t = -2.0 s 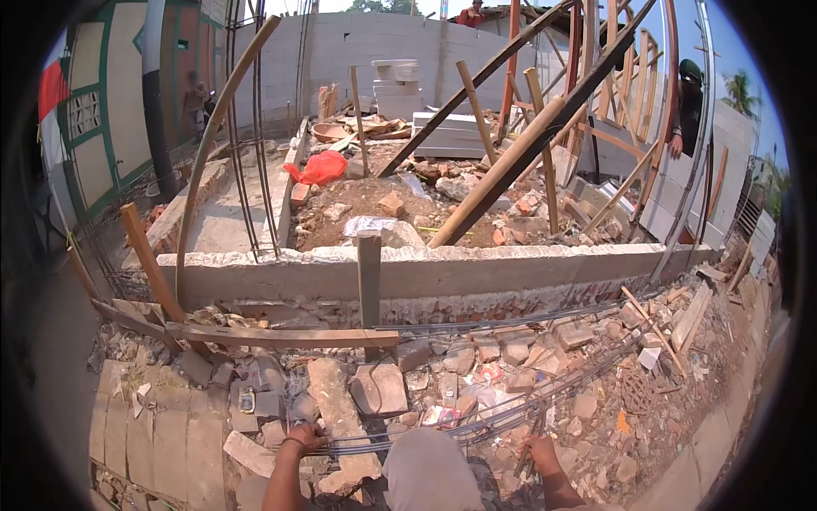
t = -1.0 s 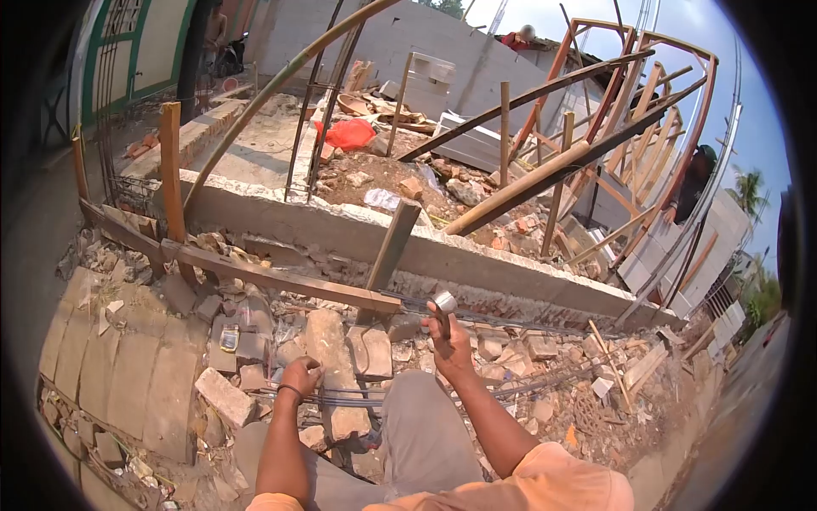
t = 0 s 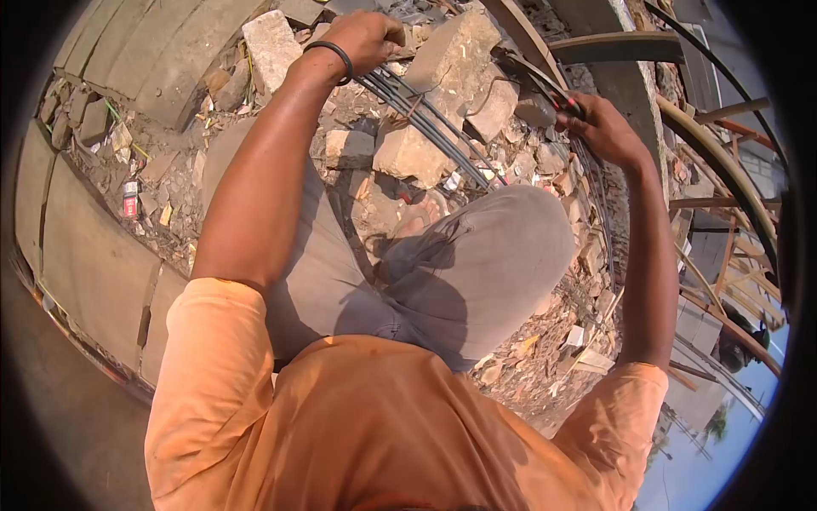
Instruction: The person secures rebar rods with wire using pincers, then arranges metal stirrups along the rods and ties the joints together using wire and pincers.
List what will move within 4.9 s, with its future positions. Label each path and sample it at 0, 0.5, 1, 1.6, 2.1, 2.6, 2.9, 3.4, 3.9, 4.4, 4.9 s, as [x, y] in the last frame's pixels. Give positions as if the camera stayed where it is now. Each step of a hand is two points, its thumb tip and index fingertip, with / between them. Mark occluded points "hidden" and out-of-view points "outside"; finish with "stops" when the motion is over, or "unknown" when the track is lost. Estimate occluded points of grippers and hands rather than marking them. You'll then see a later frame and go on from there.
steel pincers with red and black handles: [539, 80] [482, 98] [465, 85] [479, 74] [466, 68] [464, 85] [472, 108] [490, 96] [467, 79] [471, 93] [487, 103]
bundle of steel rebar rods with stirrups: [434, 132] [429, 128] [431, 134] [465, 155] [456, 147] [448, 144] [446, 146] [440, 150] [441, 146] [444, 146] [443, 154]
left hand: [397, 49]/[396, 43] [391, 76]/[392, 72] [384, 70]/[391, 71] [472, 95]/[461, 77] [413, 80]/[418, 59] [400, 85]/[405, 80] [402, 85]/[406, 80] [469, 108]/[468, 86] [409, 94]/[407, 91] [400, 88]/[409, 85] [469, 116]/[472, 79]
right hand: [559, 115]/[559, 115] [533, 107]/[500, 78] [507, 75]/[490, 64] [497, 85]/[499, 69] [501, 52]/[487, 47] [499, 90]/[517, 93] [491, 129]/[506, 135] [495, 110]/[514, 113] [509, 67]/[497, 54] [495, 108]/[512, 116] [493, 115]/[508, 124]

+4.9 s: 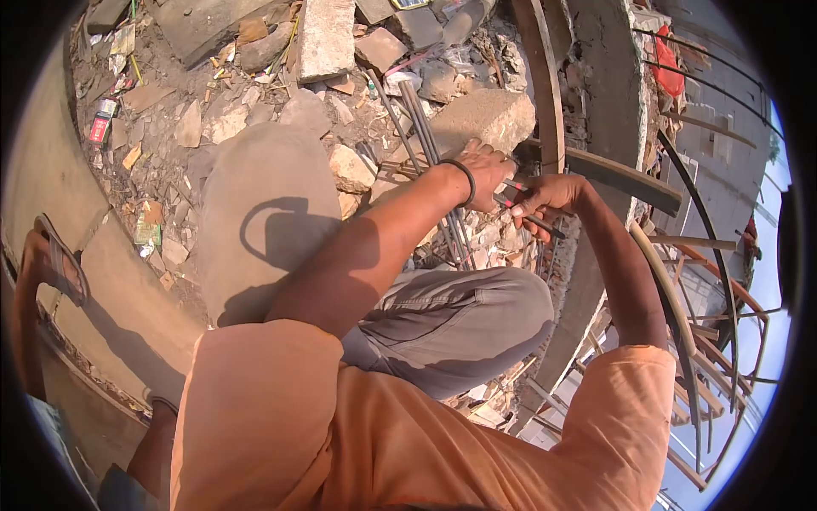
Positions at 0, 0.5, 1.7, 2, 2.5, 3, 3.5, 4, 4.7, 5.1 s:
steel pincers with red and black handles: [511, 198] [494, 159] [518, 172] [518, 169] [491, 187] [479, 197] [526, 208] [520, 207] [531, 202] [522, 200]
bundle of steel rebar rods with stirrups: [449, 224] [452, 219] [454, 220] [453, 219] [453, 219] [445, 211] [461, 248] stops
left hand: [488, 200]/[506, 168] [433, 144]/[438, 145] [461, 177]/[460, 155] [503, 166]/[507, 153] [489, 117]/[485, 109] [439, 148]/[434, 139] [504, 205]/[523, 176] [512, 195]/[530, 180] [518, 192]/[525, 177] [519, 201]/[538, 184]
right hand: [515, 215]/[519, 223] [539, 163]/[526, 137] [537, 183]/[543, 179] [530, 184]/[532, 157] [519, 198]/[513, 179] [491, 236]/[476, 214] [518, 224]/[517, 213] [522, 239]/[528, 234] [543, 212]/[546, 188] [525, 222]/[533, 217]

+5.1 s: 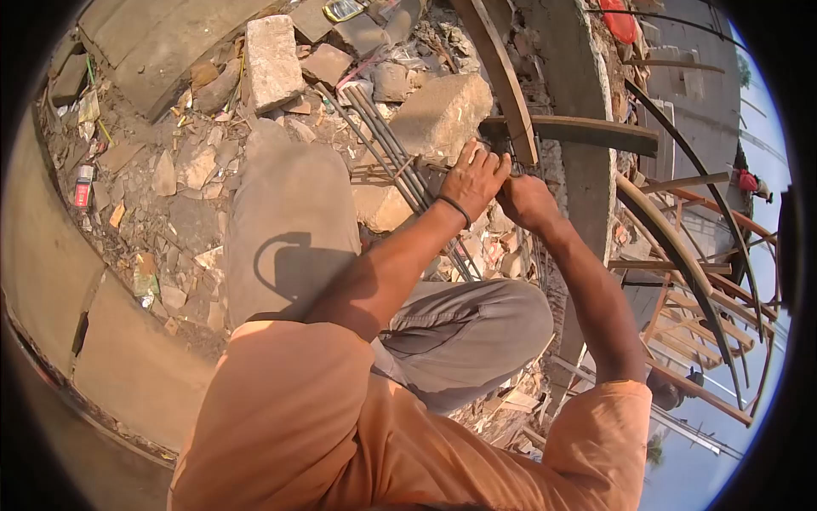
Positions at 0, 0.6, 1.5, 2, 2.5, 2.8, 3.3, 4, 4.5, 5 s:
steel pincers with red and black handles: [492, 176] [498, 188] [438, 211] [428, 333] [414, 350] [440, 434] outside outside [549, 472] [572, 439]
bundle of steel rebar rods with stirrups: [449, 243] [449, 243] [467, 270] [466, 282] [482, 297] [417, 264] stops
left hand: [488, 177]/[504, 156] [483, 178]/[494, 166] [400, 139]/[392, 131] [411, 148]/[403, 144] [430, 144]/[428, 128] [464, 328]/[457, 298] unknown
right hand: [500, 197]/[508, 190] [500, 204]/[505, 201] [440, 237]/[431, 243] [414, 334]/[421, 332] [403, 364]/[397, 365] [436, 446]/[424, 455] outside outside [548, 483]/[543, 480] [572, 447]/[569, 444]

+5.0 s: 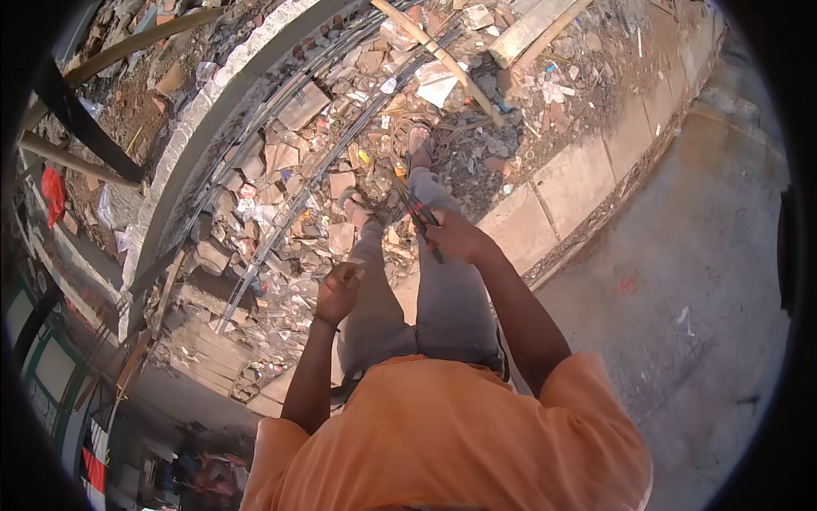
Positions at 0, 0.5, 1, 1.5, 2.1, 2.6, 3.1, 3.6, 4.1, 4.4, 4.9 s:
steel pincers with red and black handles: [419, 215] [485, 151] [448, 131] [444, 131] [439, 132] hidden hidden hidden hidden hidden hidden
length of thin tie wire: hidden hidden hidden hidden hidden hidden [283, 149] [282, 148] [324, 120] [359, 100] [373, 106]
left hand: [360, 274]/[356, 268] [419, 218]/[414, 218] [351, 106]/[346, 106] [295, 119]/[293, 120] [281, 163]/[273, 157] [276, 162]/[273, 159] [281, 161]/[278, 161] [275, 163]/[273, 161] [279, 182]/[261, 174] [331, 110]/[346, 111] [305, 95]/[315, 87]
right hand: [426, 233]/[422, 228] [477, 157]/[479, 158] [440, 133]/[443, 138] [435, 130]/[442, 134] [440, 130]/[450, 124] [353, 99]/[350, 96] [286, 139]/[286, 139] [291, 130]/[294, 132] [395, 29]/[390, 32] [388, 65]/[382, 63] [421, 109]/[414, 111]

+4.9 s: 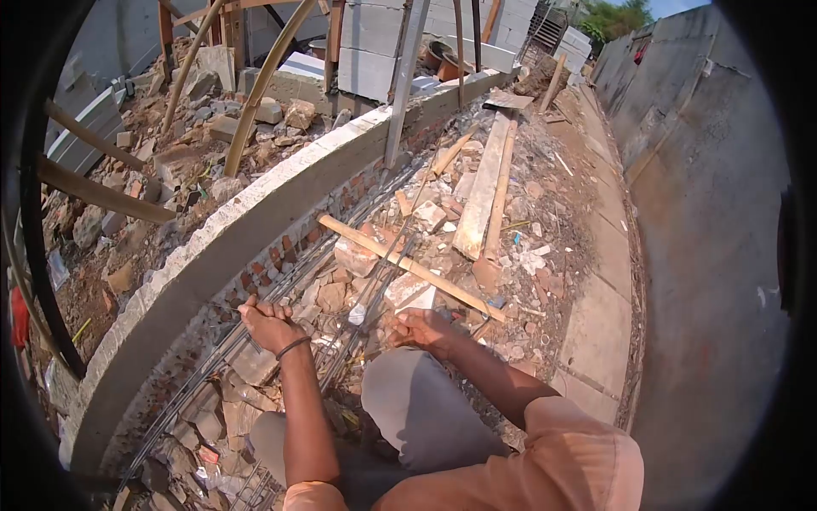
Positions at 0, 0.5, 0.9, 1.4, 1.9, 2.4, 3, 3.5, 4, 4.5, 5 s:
length of thin tie wire: [334, 322] [279, 274] [243, 295] [238, 305] [259, 321] [250, 297] [172, 330] [200, 334] [199, 327] [206, 335] [214, 309]
left hand: [240, 305]/[253, 297] [267, 277]/[292, 280] [238, 303]/[230, 278] [221, 305]/[238, 279] [267, 309]/[282, 317] [242, 308]/[257, 301] [91, 383]/[91, 372] [110, 378]/[111, 376] [95, 358]/[94, 354] [111, 340]/[109, 330] [143, 344]/[140, 340]
right hand: [402, 315]/[394, 323] [283, 257]/[278, 242] [250, 294]/[245, 284] [239, 308]/[228, 303] [253, 307]/[249, 303] [256, 291]/[254, 278] [275, 290]/[272, 320] [284, 280]/[281, 279] [294, 298]/[296, 293] [301, 345]/[314, 338] [271, 327]/[277, 339]

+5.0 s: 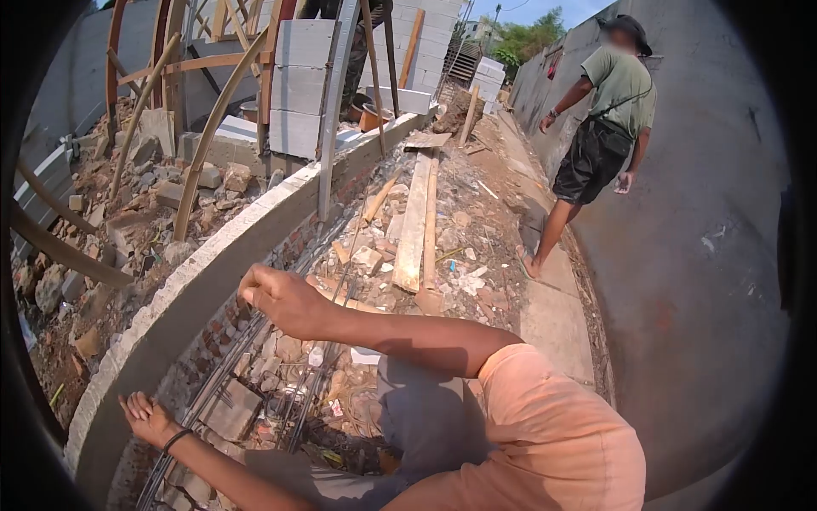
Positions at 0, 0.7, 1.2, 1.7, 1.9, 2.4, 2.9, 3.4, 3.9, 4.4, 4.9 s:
length of thin tie wire: [189, 351] [171, 365] [210, 455] [252, 508] [183, 425] [217, 395] [183, 394] [189, 374] [239, 364] [246, 349] [258, 400]
left hand: [122, 399]/[119, 395] [108, 423]/[113, 426] [108, 447]/[105, 435] [106, 483]/[111, 487] [124, 494]/[124, 495] [150, 415]/[156, 414] [149, 419]/[159, 432] [145, 402]/[154, 417] [183, 379]/[190, 384] [212, 368]/[217, 368] [201, 370]/[206, 372]
right hand: [247, 346]/[252, 360] [266, 421]/[274, 438] [317, 419]/[319, 414] [320, 477]/[326, 479] [240, 377]/[235, 389] [249, 389]/[246, 387] [204, 383]/[213, 399] [205, 319]/[204, 330] [258, 333]/[256, 333] [272, 333]/[272, 335] [291, 414]/[301, 422]

